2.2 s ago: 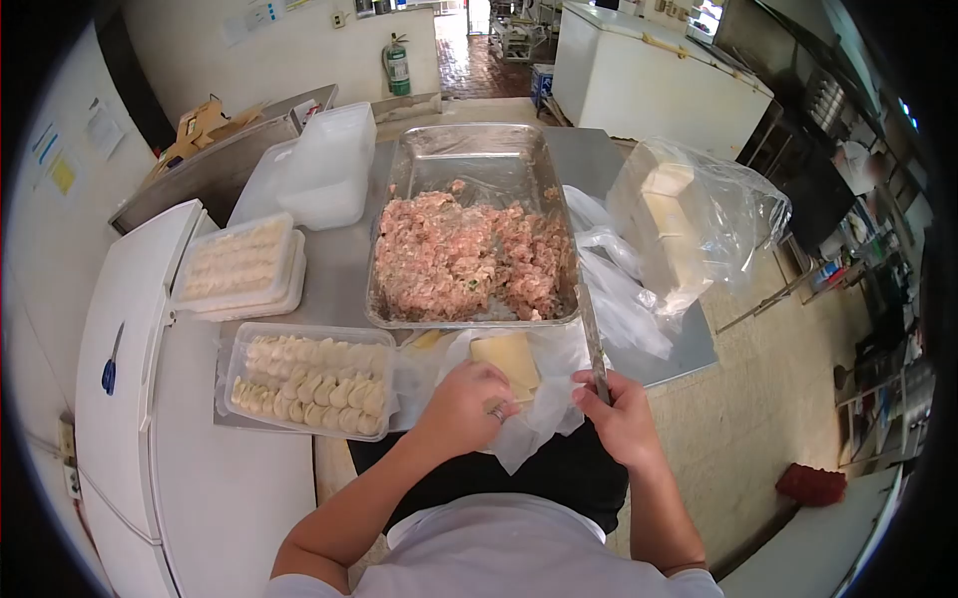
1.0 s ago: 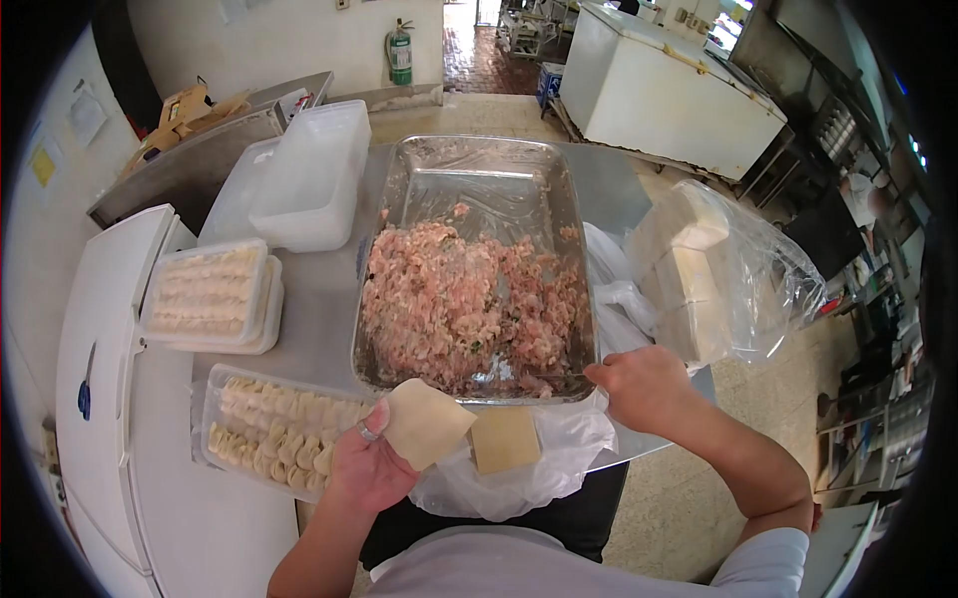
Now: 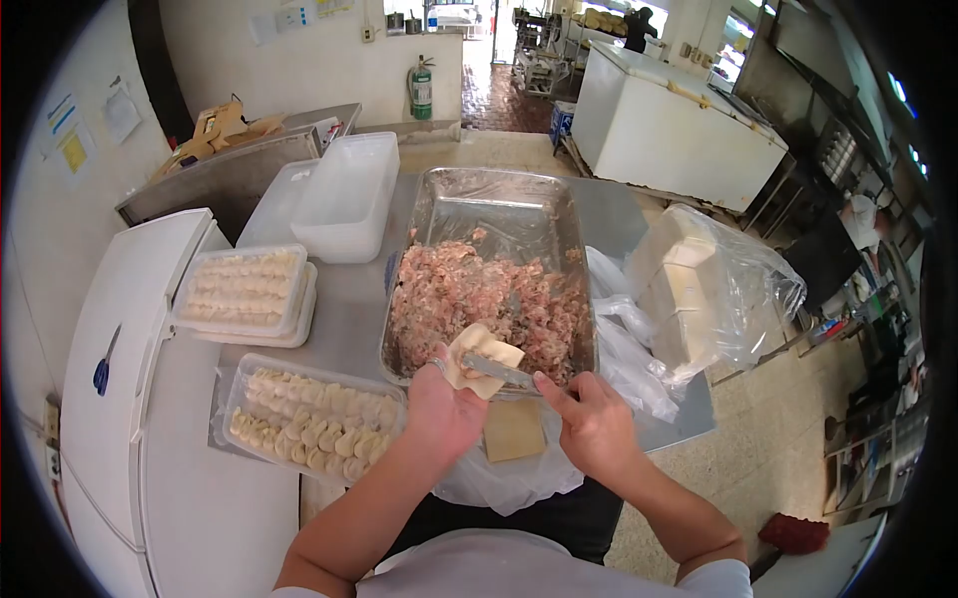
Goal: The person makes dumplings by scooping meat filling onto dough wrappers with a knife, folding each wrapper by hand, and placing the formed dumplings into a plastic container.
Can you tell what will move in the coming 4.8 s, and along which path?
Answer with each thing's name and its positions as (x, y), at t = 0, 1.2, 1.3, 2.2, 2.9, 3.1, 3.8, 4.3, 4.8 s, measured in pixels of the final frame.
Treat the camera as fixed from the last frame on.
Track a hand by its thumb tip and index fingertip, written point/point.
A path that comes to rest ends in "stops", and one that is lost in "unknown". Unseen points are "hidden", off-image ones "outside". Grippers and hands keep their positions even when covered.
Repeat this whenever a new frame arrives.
metal spreading knife: (512, 375) (484, 426) (495, 436) (493, 431) (489, 419) (496, 418) (585, 400) (606, 421) (585, 415)
dumpling wrapper: (482, 360) (447, 404) (453, 417) (450, 486) (268, 420) (270, 418) hidden hidden hidden
left hand: (439, 346)/(476, 335) (475, 444)/(471, 412) (481, 447)/(469, 421) (480, 499)/(459, 492) (280, 422)/(266, 432) (283, 418)/(271, 433) (398, 438)/(393, 423) (531, 446)/(527, 433) (523, 427)/(522, 424)
right hand: (572, 410)/(541, 383) (542, 462)/(514, 444) (551, 465)/(517, 450) (476, 476)/(473, 475) (477, 471)/(476, 470) (485, 471)/(483, 469) (564, 450)/(563, 447) (591, 464)/(588, 457) (575, 458)/(571, 456)

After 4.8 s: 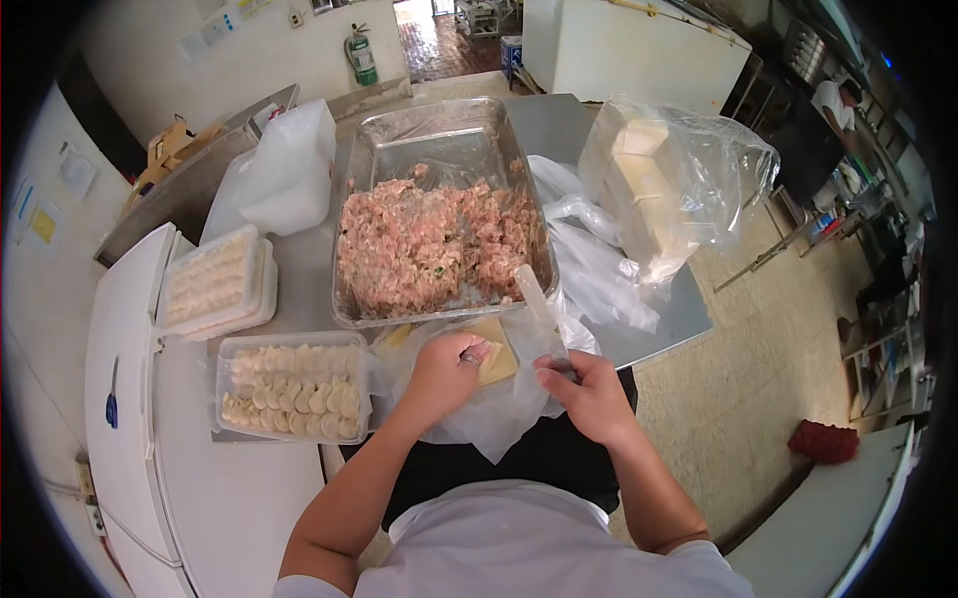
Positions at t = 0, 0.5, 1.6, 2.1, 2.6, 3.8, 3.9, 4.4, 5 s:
metal spreading knife: (545, 324) (512, 308) (532, 282) (493, 295) (458, 318) (454, 327) (464, 335) (433, 341) (485, 294)
dumpling wrapper: (488, 350) (472, 350) (390, 336) (418, 324) (403, 299) (408, 295) (417, 284) (396, 335) (429, 369)
left hand: (484, 349)/(484, 347) (433, 338)/(439, 334) (341, 312)/(376, 298) (369, 302)/(404, 292) (351, 287)/(382, 269) (355, 274)/(398, 270) (362, 288)/(387, 280) (416, 355)/(395, 328) (453, 392)/(429, 370)
right hand: (541, 374)/(540, 373) (504, 360)/(505, 366) (586, 280)/(578, 280) (533, 316)/(519, 305) (522, 361)/(489, 330) (485, 358)/(468, 335) (479, 361)/(466, 345) (522, 366)/(471, 347) (442, 369)/(443, 370)

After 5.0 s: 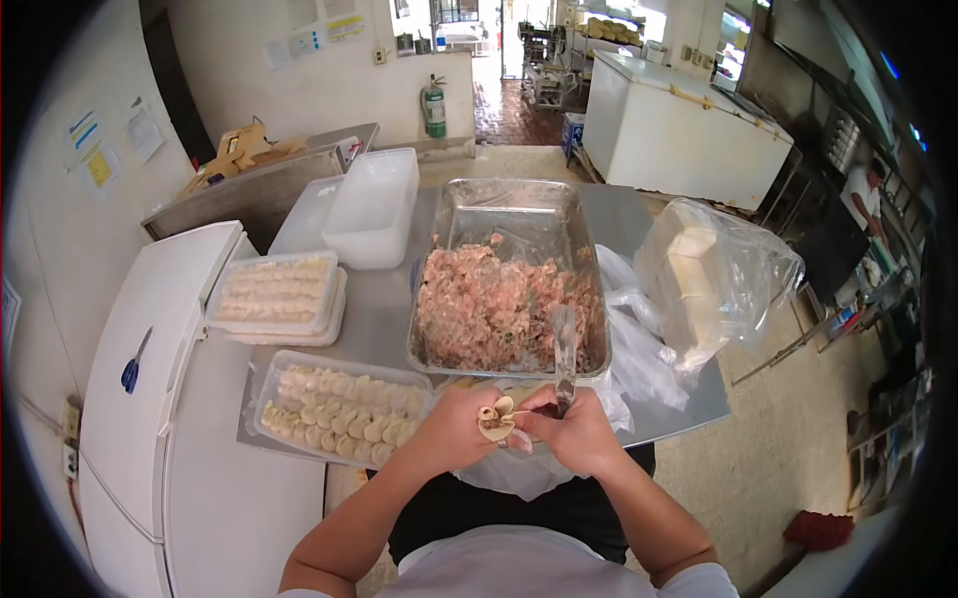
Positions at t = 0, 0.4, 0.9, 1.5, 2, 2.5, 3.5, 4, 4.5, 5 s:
metal spreading knife: (564, 362) (558, 350) (531, 360) (550, 363) (573, 362) (583, 382) (595, 388) (603, 390) (589, 334) (574, 349)
dumpling wrapper: (497, 419) (409, 396) (281, 407) (284, 404) hidden hidden hidden hidden hidden hidden
dumpling wrapper: (531, 415) (531, 415) (531, 415) (531, 415) (531, 415) (540, 410) (536, 411) (535, 406) (513, 411) (497, 409)
left hand: (523, 439)/(504, 418) (442, 386)/(437, 408) (292, 394)/(290, 403) (294, 399)/(283, 412) (295, 397)/(289, 401) (544, 438)/(538, 422) (528, 414)/(528, 401) (527, 398)/(527, 395) (505, 395)/(504, 395) (484, 386)/(493, 380)
right hand: (518, 419)/(517, 420) (527, 410)/(525, 414) (509, 420)/(509, 422) (528, 420)/(528, 419) (555, 415)/(554, 415) (580, 422)/(580, 419) (590, 425)/(588, 427) (599, 426)/(594, 424) (641, 363)/(623, 341) (620, 362)/(603, 351)

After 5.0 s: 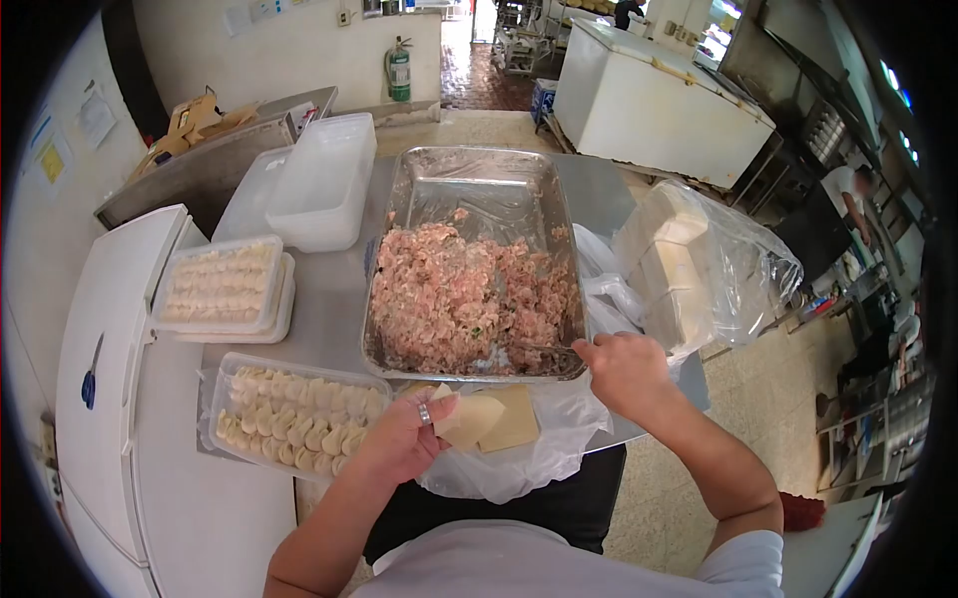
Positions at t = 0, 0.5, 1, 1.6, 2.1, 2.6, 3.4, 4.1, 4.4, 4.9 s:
metal spreading knife: (551, 350) (557, 359) (549, 368) (517, 352) (501, 361) (490, 366) (506, 382) (555, 388) (595, 408) (499, 408)
dumpling wrapper: (465, 417) (441, 386) (417, 372) (414, 352) (440, 346) (433, 351) (453, 365) (461, 369) (471, 377) (478, 382)
left hand: (451, 400)/(460, 389) (424, 373)/(438, 368) (397, 360)/(414, 352) (376, 332)/(409, 327) (407, 331)/(437, 322) (396, 336)/(424, 326) (409, 353)/(443, 344) (421, 354)/(448, 347) (444, 355)/(477, 352) (444, 355)/(481, 360)
right hand: (603, 366)/(583, 351) (601, 363)/(581, 352) (594, 378)/(593, 379) (552, 372)/(536, 359) (563, 406)/(537, 376) (556, 415)/(528, 386) (545, 417)/(528, 396) (590, 413)/(582, 394) (635, 444)/(625, 420) (560, 451)/(528, 427)

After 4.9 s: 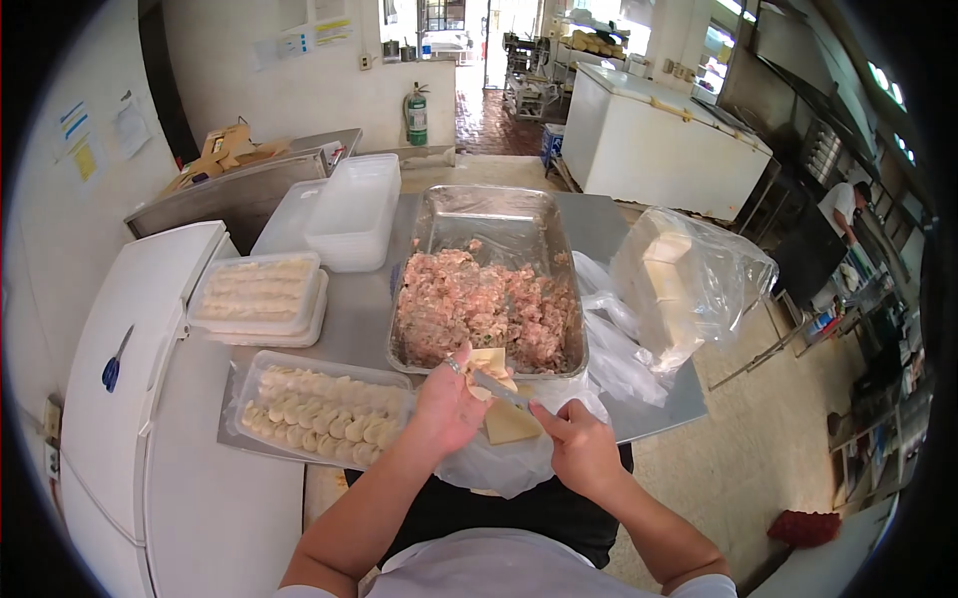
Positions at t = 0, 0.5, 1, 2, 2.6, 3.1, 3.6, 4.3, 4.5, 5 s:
metal spreading knife: (506, 393) (491, 406) (544, 396) (521, 365) (497, 368) (503, 371) (505, 376) (555, 383) (561, 385) (576, 382)
dumpling wrapper: (488, 372) (457, 386) (480, 412) (404, 417) (255, 395) (258, 399) hidden hidden hidden hidden
left hand: (460, 345)/(491, 352) (485, 420)/(475, 396) (507, 425)/(500, 405) (436, 405)/(431, 427) (262, 397)/(255, 402) (260, 398)/(254, 407) (269, 391)/(262, 388) (519, 442)/(514, 423) (518, 435)/(511, 423) (511, 417)/(512, 411)
right hand: (560, 434)/(531, 409) (555, 436)/(520, 418) (531, 452)/(529, 427) (494, 415)/(493, 412) (481, 420)/(479, 416) (490, 422)/(488, 419) (494, 424)/(493, 421) (543, 431)/(543, 423) (549, 431)/(548, 422) (569, 424)/(567, 416)

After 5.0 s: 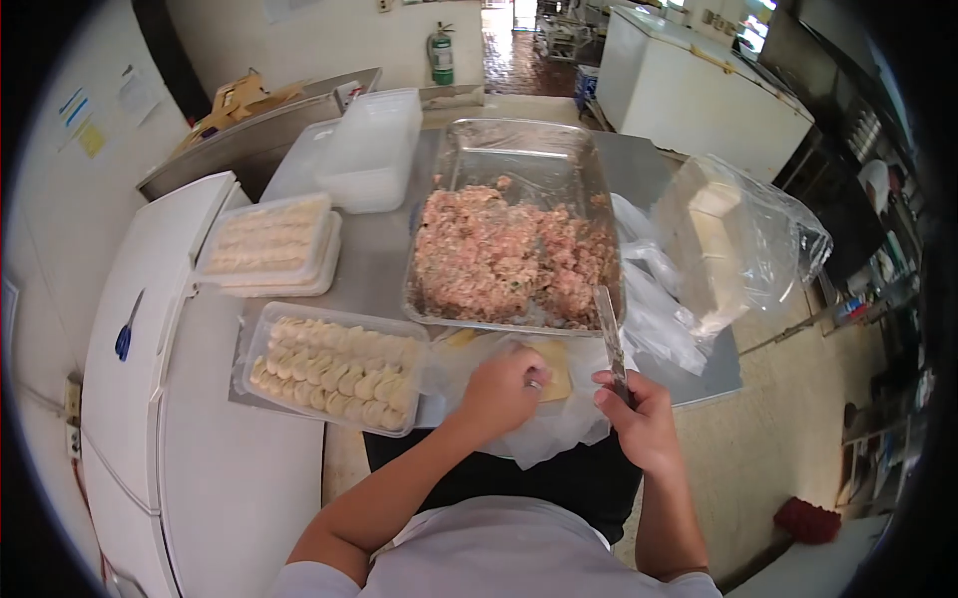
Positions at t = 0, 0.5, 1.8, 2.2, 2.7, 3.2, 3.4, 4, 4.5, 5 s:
metal spreading knife: (612, 344) (610, 297) (576, 296) (535, 316) (519, 327) (513, 353) (525, 367) (543, 338) (519, 319) (459, 324)
dumpling wrapper: (545, 369) (511, 349) (466, 319) (489, 299) (493, 303) (474, 322) (484, 347) (499, 383) (426, 366) (272, 343)
left hand: (537, 378)/(538, 371) (492, 328)/(499, 324) (440, 287)/(466, 282) (459, 285)/(484, 268) (454, 274)/(491, 277) (507, 366)/(500, 336) (511, 383)/(497, 351) (530, 422)/(513, 386) (437, 357)/(431, 381) (262, 348)/(261, 356)
right hand: (601, 392)/(599, 383) (654, 331)/(642, 308) (611, 318)/(598, 308) (592, 363)/(568, 329) (569, 368)/(544, 338) (570, 387)/(543, 362) (604, 396)/(564, 374) (525, 393)/(523, 382) (500, 377)/(500, 372) (458, 380)/(459, 374)

